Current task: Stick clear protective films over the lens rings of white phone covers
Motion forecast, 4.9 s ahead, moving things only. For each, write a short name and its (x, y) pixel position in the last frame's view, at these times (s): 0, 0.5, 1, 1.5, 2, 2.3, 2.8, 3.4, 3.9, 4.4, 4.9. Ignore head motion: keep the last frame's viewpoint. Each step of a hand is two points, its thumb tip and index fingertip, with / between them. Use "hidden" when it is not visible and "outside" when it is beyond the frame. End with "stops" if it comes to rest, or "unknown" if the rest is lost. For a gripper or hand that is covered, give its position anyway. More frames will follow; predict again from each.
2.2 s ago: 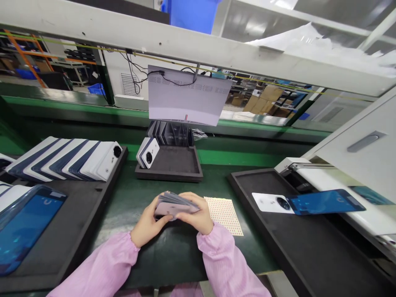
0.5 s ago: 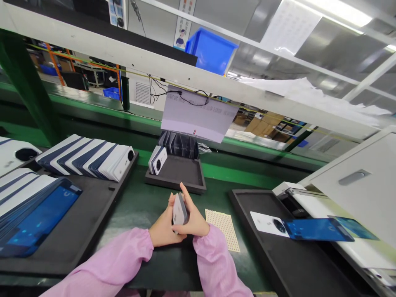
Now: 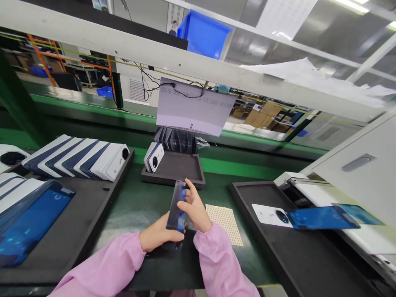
stack of white phone covers: (178, 208) (175, 212) (191, 194) (157, 205) (171, 213) (174, 208) stops
left hand: (181, 234)/(187, 211) (169, 224)/(183, 217) (159, 194)/(180, 210) (152, 206)/(171, 196) (169, 218)/(178, 205) (174, 205)/(173, 196) (170, 201)/(172, 196) (170, 201)/(173, 194) (171, 203)/(175, 196) stops
right hand: (178, 202)/(186, 179) (181, 196)/(181, 190) (190, 200)/(195, 195) (168, 220)/(158, 219) (179, 199)/(172, 197) (182, 195)/(179, 190) (194, 187)/(187, 188) (197, 188)/(190, 188) (197, 189)/(190, 189) (195, 190)/(189, 190) (193, 193)/(186, 190)

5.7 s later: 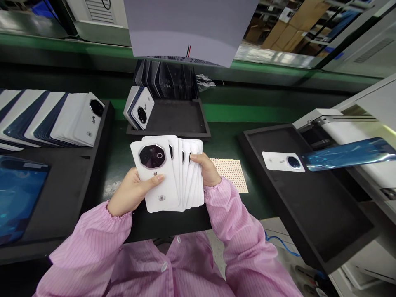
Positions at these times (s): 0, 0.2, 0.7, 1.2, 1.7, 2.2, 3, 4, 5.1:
stack of white phone covers: (168, 173) (169, 173) (170, 176) (173, 179) (172, 179) (174, 179) (170, 177) (159, 180) (152, 178)
left hand: (165, 175)/(168, 164) (166, 176)/(168, 164) (167, 180)/(168, 169) (168, 179)/(169, 168) (170, 177)/(171, 163) (171, 177)/(172, 162) (163, 172)/(166, 160) (155, 173)/(162, 158) (152, 172)/(157, 158)
right hand: (190, 156)/(183, 154) (190, 157)/(181, 153) (188, 157)/(182, 155) (186, 157)/(177, 156) (186, 156)/(177, 156) (187, 156)/(178, 157) (187, 158)/(182, 150) (168, 164)/(183, 139) (177, 157)/(170, 154)

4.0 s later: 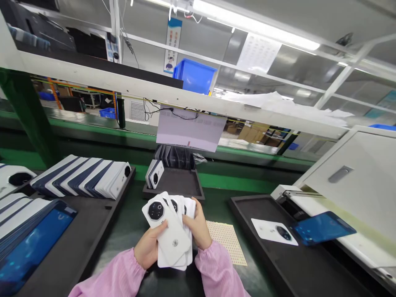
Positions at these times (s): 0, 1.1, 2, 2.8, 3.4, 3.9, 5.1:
stack of white phone covers: (171, 229) (168, 224) (164, 220) (178, 240) (180, 238) (180, 237) (173, 219)
left hand: (170, 221)/(175, 211) (170, 218)/(172, 210) (168, 215)/(166, 208) (183, 232)/(186, 227) (184, 233)/(186, 229) (184, 234)/(186, 231) (173, 228)/(167, 204)
right hand: (180, 216)/(191, 198) (188, 209)/(182, 207) (190, 222)/(190, 225) (188, 216)/(191, 211) (190, 216)/(192, 209) (190, 215)/(193, 206) (174, 232)/(178, 212)

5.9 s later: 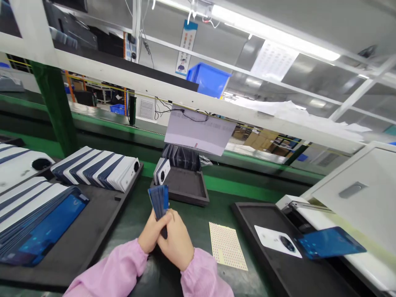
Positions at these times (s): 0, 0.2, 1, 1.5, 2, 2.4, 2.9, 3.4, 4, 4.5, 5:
stack of white phone covers: (160, 206) (158, 209) (168, 216) (169, 216) (167, 215) (167, 214) (169, 210) (164, 212) (167, 214) stops
left hand: (171, 213)/(169, 200) (162, 209)/(171, 205) (171, 217)/(174, 211) (169, 217)/(171, 206) (171, 214)/(171, 205) (170, 212)/(170, 205) (165, 208)/(165, 202) stops
right hand: (161, 229)/(162, 215) (166, 221)/(171, 203) (202, 207)/(200, 205) (183, 210)/(182, 210) (183, 212)/(180, 209) (183, 212)/(181, 208) (184, 211)/(182, 205) (180, 214)/(179, 206) (182, 216)/(181, 208) (185, 216)/(183, 209) (187, 216)/(185, 208)

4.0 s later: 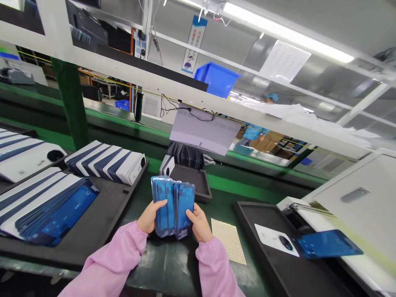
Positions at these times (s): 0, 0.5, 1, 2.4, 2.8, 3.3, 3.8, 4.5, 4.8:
stack of white phone covers: (173, 207) (173, 207) (175, 206) (179, 206) (177, 204) (179, 201) (170, 216) (173, 222) (173, 222)
white phone cover: hidden hidden hidden hidden hidden hidden (172, 216) (176, 226) (176, 225)
clear protective film: hidden hidden hidden hidden hidden hidden (176, 195) (185, 207) (185, 206)
left hand: (168, 200)/(169, 196) (169, 201)/(169, 196) (171, 200)/(171, 197) (183, 222)/(178, 202) (179, 210)/(169, 193) (184, 219)/(168, 191) (170, 214)/(185, 207) (173, 234)/(191, 222) (172, 233)/(189, 228)
right hand: (187, 210)/(186, 203) (190, 210)/(187, 204) (192, 211)/(190, 203) (184, 217)/(187, 202) (179, 215)/(180, 203) (174, 219)/(172, 208) (193, 205)/(192, 202) (189, 200)/(190, 200) (189, 198)/(191, 200)

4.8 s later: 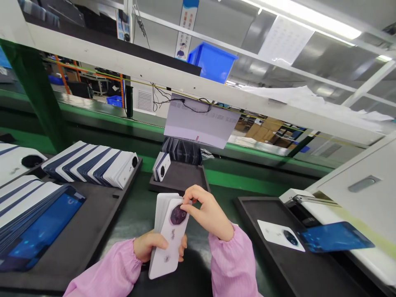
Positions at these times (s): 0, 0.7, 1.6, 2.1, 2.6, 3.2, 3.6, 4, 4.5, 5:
stack of white phone covers: (166, 233) (164, 236) (169, 239) (169, 240) (169, 240) (168, 240) (168, 241) (165, 242) (162, 241) (165, 243)
white phone cover: (170, 237) (166, 231) (171, 234) (171, 235) (170, 236) (170, 236) (170, 237) (166, 241) (227, 197) (279, 245)
clear protective film: (179, 214) (199, 217) (198, 199) (193, 200) (186, 202) (177, 203) (177, 205) (175, 211) (242, 196) (291, 248)
left hand: (165, 247)/(185, 238) (158, 237)/(188, 220) (163, 238)/(192, 226) (165, 242)/(195, 227) (165, 241)/(193, 228) (165, 241)/(192, 234) (164, 242)/(191, 240) (163, 242)/(191, 230) (157, 244)/(186, 226) (161, 248)/(188, 233)
right hand: (183, 204)/(185, 207) (218, 218)/(215, 219) (216, 201)/(216, 197) (208, 202)/(207, 199) (201, 201)/(199, 200) (189, 204)/(186, 205) (187, 206)/(183, 204) (188, 204)/(185, 193) (241, 194)/(237, 195) (190, 204)/(190, 202)

